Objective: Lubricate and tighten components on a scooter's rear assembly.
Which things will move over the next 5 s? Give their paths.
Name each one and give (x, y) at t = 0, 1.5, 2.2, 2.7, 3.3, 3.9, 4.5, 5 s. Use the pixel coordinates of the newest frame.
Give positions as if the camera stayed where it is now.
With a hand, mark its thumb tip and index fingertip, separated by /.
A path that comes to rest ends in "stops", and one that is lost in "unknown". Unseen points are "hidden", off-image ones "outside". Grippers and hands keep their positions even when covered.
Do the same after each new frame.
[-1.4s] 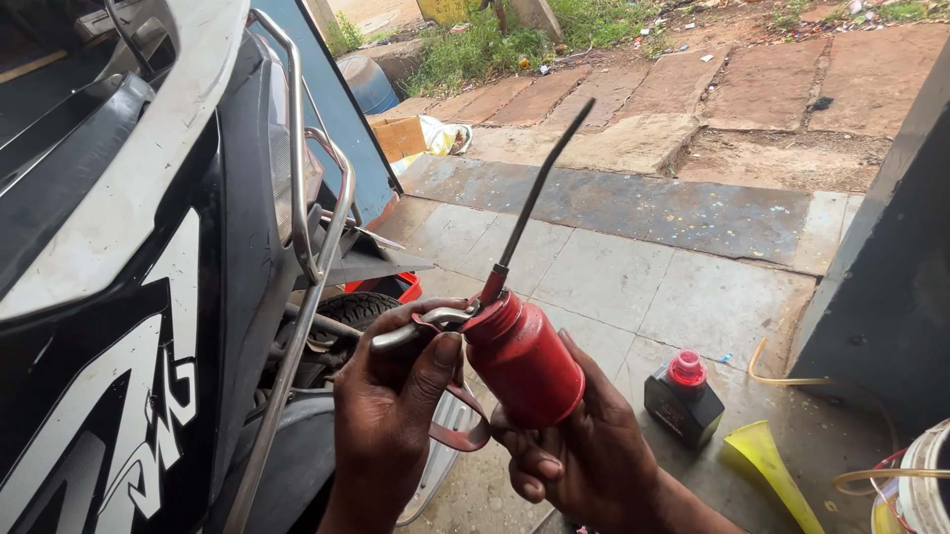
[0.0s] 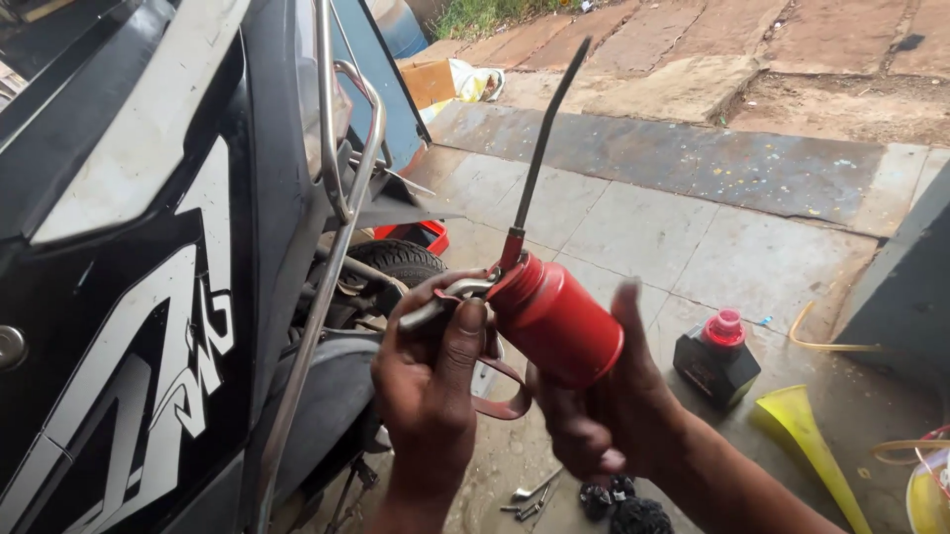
red pump oil can with long spout: (549, 320) (554, 366) (561, 408) (544, 383) (520, 369) (524, 365) (517, 369) (517, 370)
left hand: (476, 312)/(472, 281) (505, 355)/(509, 333) (582, 434)/(552, 399) (548, 462)/(531, 464) (523, 353)/(499, 314) (501, 370)/(482, 325) (511, 368)/(494, 322) (528, 353)/(506, 314)
right hand: (648, 288)/(541, 396) (591, 385)/(538, 370) (575, 409)/(567, 431) (548, 383)/(543, 389) (520, 373)/(520, 384) (515, 369)/(518, 386) (509, 371)/(513, 392) (511, 374)/(510, 387)

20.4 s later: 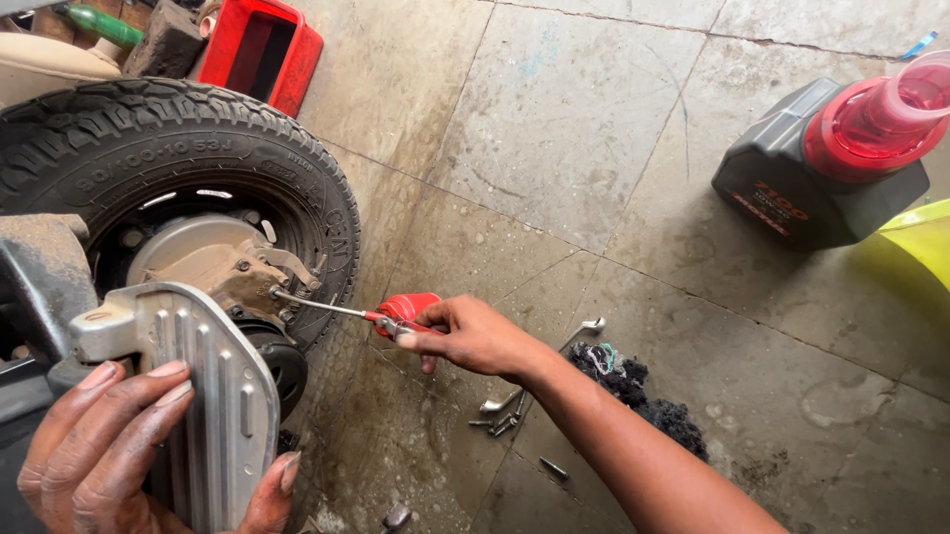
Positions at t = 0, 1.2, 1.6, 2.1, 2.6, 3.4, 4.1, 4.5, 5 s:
left hand: (280, 444)/(176, 400) (278, 444)/(175, 400) (282, 447)/(166, 401) (282, 445)/(163, 403) (271, 448)/(161, 401) (276, 438)/(160, 395) (278, 433)/(160, 388) (279, 435)/(161, 396) (282, 446)/(172, 398)
right hand: (407, 339)/(410, 349) (411, 337)/(418, 346) (409, 339)/(415, 348) (401, 342)/(406, 351) (398, 343)/(406, 353) (381, 350)/(404, 357) (397, 349)/(404, 355) stops

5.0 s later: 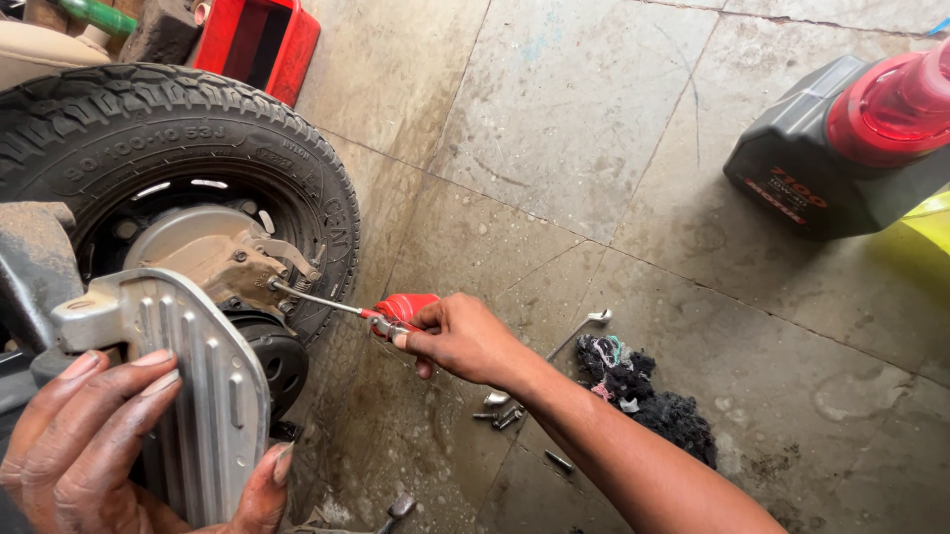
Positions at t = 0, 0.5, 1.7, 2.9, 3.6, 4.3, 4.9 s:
red pump oil can with long spout: (404, 314) (402, 321) (439, 318) (404, 315) stops
left hand: (281, 442)/(167, 394) (282, 437)/(170, 390) (282, 433)/(166, 387) (283, 443)/(164, 393) (293, 438)/(179, 396) (303, 433)/(188, 388) (305, 432)/(186, 387)
right hand: (397, 343)/(412, 355) (394, 352)/(405, 362) (433, 334)/(455, 340) (393, 349)/(401, 349) (393, 348)/(409, 362) (406, 352)/(414, 357) (393, 349)/(413, 356)

